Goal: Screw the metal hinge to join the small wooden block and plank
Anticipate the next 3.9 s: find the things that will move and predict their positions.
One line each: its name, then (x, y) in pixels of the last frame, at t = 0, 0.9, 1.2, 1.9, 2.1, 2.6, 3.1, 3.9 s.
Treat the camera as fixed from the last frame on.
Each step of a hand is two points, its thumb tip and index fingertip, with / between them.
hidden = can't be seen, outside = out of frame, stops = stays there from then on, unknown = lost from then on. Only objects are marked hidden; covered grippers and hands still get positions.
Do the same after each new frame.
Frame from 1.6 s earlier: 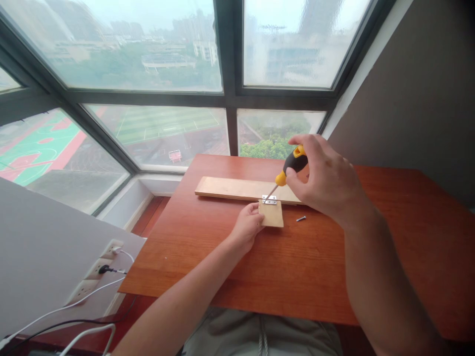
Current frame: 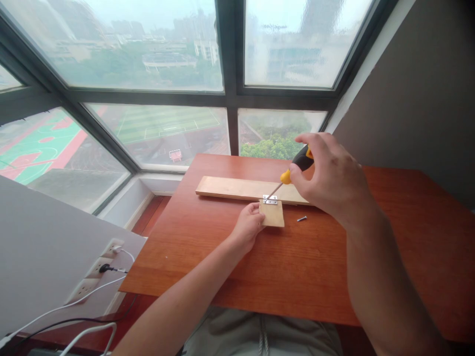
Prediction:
yellow and black screwdriver: (291, 171) (289, 171) (291, 173) (293, 172) (293, 172) (291, 172) (291, 172) (310, 170)
right hand: (296, 166)/(296, 142) (296, 168)/(291, 142) (298, 162)/(295, 144) (301, 166)/(297, 143) (297, 162)/(299, 137) (292, 163)/(297, 141) (289, 162)/(299, 141) (311, 155)/(308, 122)

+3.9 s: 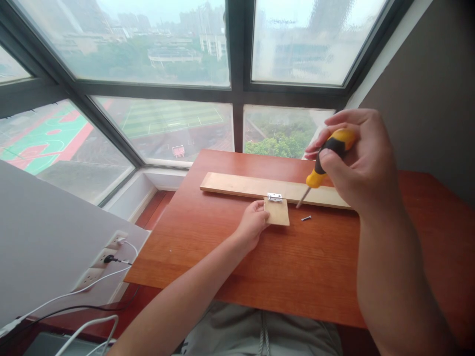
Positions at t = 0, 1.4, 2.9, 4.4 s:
yellow and black screwdriver: (321, 168) (330, 217) stops
right hand: (323, 152)/(321, 117) (273, 191)/(270, 194) (272, 200)/(269, 199) (271, 199)/(269, 199)

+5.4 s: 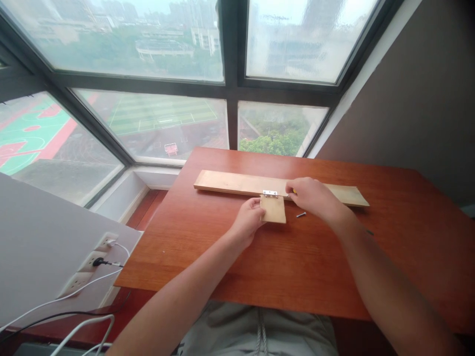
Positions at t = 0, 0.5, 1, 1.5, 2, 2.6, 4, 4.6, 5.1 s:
yellow and black screwdriver: (295, 192) (307, 205) (309, 210) (317, 206) (324, 180) (316, 180) (287, 165) (291, 163) (291, 164)
small wooden block: (273, 210) (273, 210) (273, 210) (274, 210) (273, 210) (273, 210) (260, 211) (253, 218) (251, 220)
silver screw: (287, 195) (300, 206) (302, 210) (291, 207) (291, 207) hidden hidden hidden hidden
left hand: (269, 214)/(269, 201) (269, 215)/(269, 202) (269, 215)/(269, 202) (268, 215)/(269, 202) (268, 214)/(268, 202) (267, 213)/(268, 201) (258, 203)/(256, 199) (250, 194)/(249, 194) (263, 213)/(263, 182)
right hand: (294, 192)/(290, 197) (303, 207)/(301, 209) (307, 214)/(305, 215) (313, 206)/(303, 203) (311, 155)/(301, 144) (317, 156)/(308, 152) (281, 145)/(283, 141) (285, 146)/(290, 141) (286, 145)/(289, 138)

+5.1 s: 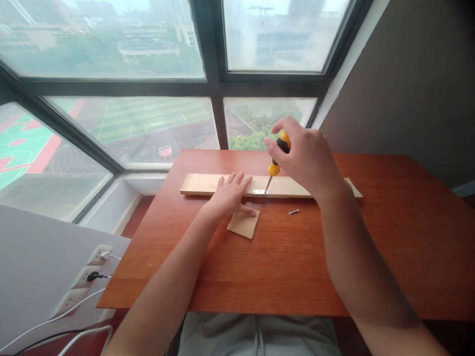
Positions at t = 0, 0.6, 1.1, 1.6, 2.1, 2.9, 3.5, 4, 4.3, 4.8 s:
yellow and black screwdriver: (276, 162) (277, 164) (279, 166) (273, 165) (273, 166) (276, 165) (275, 165) (271, 165) (273, 165) (266, 161)
left hand: (256, 214)/(254, 182) (248, 191)/(243, 179) (252, 196)/(245, 181) (252, 195)/(245, 180) (252, 196)/(245, 180) (253, 207)/(246, 174) (254, 207)/(243, 178) (257, 206)/(244, 178) (255, 204)/(243, 178) (252, 195)/(244, 178)
right hand: (269, 143)/(272, 135) (272, 145)/(274, 136) (272, 146)/(276, 137) (267, 146)/(270, 137) (268, 147)/(273, 141) (273, 143)/(278, 144) (273, 144)/(278, 144) (265, 145)/(270, 138) (271, 145)/(271, 128) (271, 150)/(262, 129)

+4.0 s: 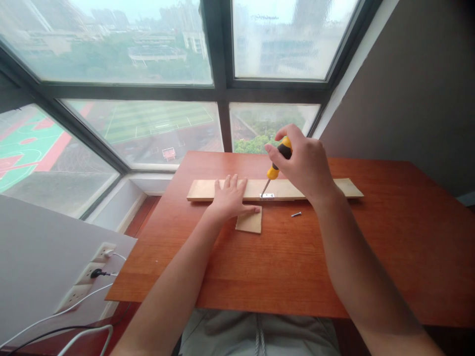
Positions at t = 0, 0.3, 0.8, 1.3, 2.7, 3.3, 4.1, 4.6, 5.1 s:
left hand: (260, 207)/(247, 180) (258, 205)/(247, 180) (255, 196)/(247, 180) (256, 197)/(247, 181) (256, 204)/(249, 181) (256, 202)/(249, 180) (256, 197)/(247, 181) stops
right hand: (270, 148)/(275, 141) (276, 148)/(276, 132) (276, 153)/(268, 133) (273, 151)/(269, 134) (271, 152)/(266, 133) (270, 149)/(274, 138) (279, 155)/(271, 132) (277, 155)/(271, 138) (276, 150)/(275, 136)

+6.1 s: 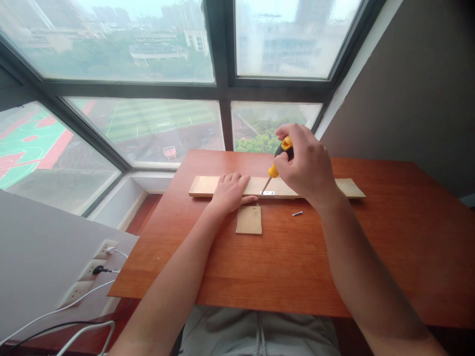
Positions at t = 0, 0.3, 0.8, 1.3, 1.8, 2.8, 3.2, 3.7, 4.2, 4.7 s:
right hand: (281, 154)/(275, 137) (275, 147)/(276, 138) (285, 149)/(280, 138) (284, 156)/(278, 140) (277, 153)/(272, 141) (269, 147)/(266, 137) (273, 150)/(264, 136) (264, 146)/(268, 139) (266, 142)/(268, 140) (269, 139)/(268, 139)

